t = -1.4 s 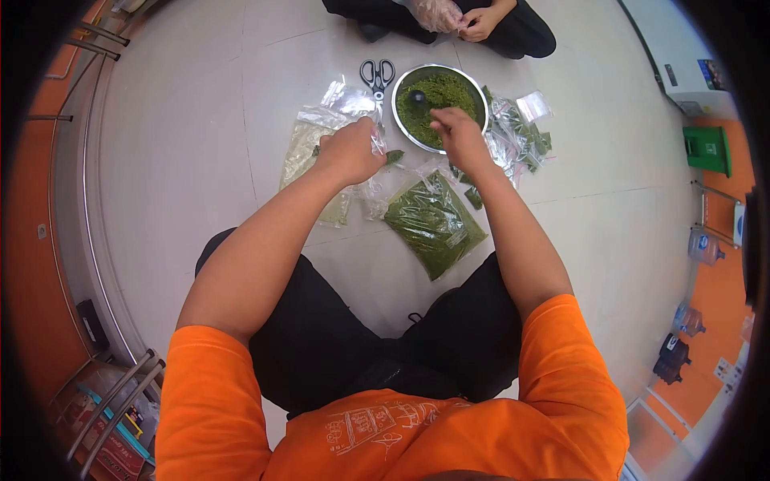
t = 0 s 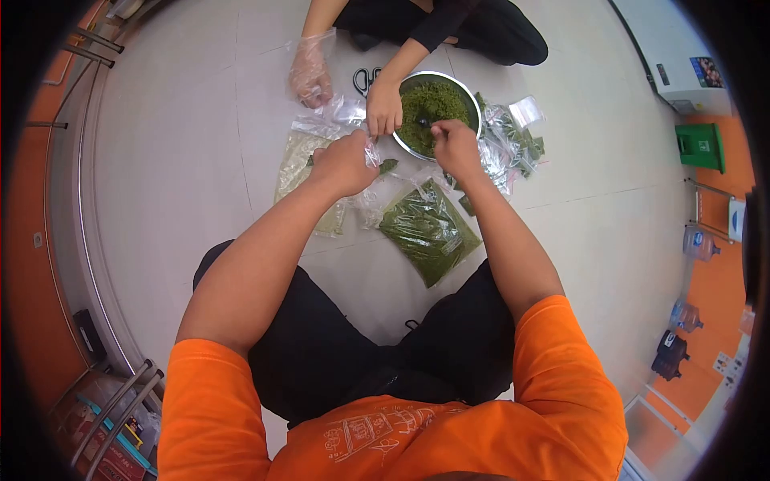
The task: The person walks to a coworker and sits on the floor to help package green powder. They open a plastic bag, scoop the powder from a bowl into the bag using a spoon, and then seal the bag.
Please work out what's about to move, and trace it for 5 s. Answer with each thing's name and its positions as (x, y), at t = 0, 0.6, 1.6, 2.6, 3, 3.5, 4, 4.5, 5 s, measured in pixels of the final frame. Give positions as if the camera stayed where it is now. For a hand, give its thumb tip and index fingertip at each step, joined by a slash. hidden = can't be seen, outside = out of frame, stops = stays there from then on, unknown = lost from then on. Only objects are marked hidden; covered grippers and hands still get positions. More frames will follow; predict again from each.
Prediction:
black long-handled spoon: (432, 127) (450, 129) (490, 121) (485, 127) (504, 115) (474, 138) (445, 143) stops
small clear plastic bag: (372, 152) (369, 149) (431, 111) (441, 107) (416, 95) (371, 108) stops
left hand: (373, 168)/(360, 147) (370, 168)/(356, 145) (436, 125)/(427, 108) (454, 114)/(445, 96) (429, 102)/(420, 86) (362, 129)/(346, 116) (376, 150)/(377, 148) (373, 153)/(374, 153) (414, 142)/(399, 143)
right hand: (437, 131)/(435, 129) (462, 125)/(453, 129) (525, 132)/(512, 131) (507, 140)/(506, 132) (532, 128)/(523, 123) (496, 144)/(489, 144) (477, 165)/(477, 166) (450, 161)/(450, 155) (416, 137)/(419, 137)

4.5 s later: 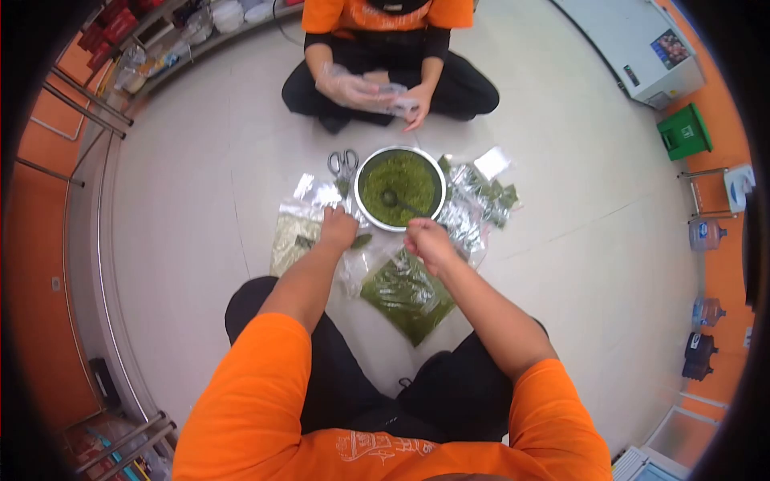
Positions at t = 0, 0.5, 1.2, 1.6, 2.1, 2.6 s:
black long-handled spoon: (410, 210) (409, 210) (409, 210) (409, 210) (411, 213) (403, 194)
small clear plastic bag: hidden (366, 222) (362, 232) (361, 228) (351, 219) (348, 192)
left hand: (348, 230)/(350, 229) (369, 220)/(357, 222) (365, 252)/(361, 219) (370, 240)/(356, 221) (360, 230)/(342, 214) (367, 200)/(346, 186)
right hand: (408, 230)/(409, 224) (371, 215)/(377, 213) (360, 223)/(371, 221) (394, 220)/(405, 213) (428, 230)/(436, 225) (400, 192)/(401, 188)

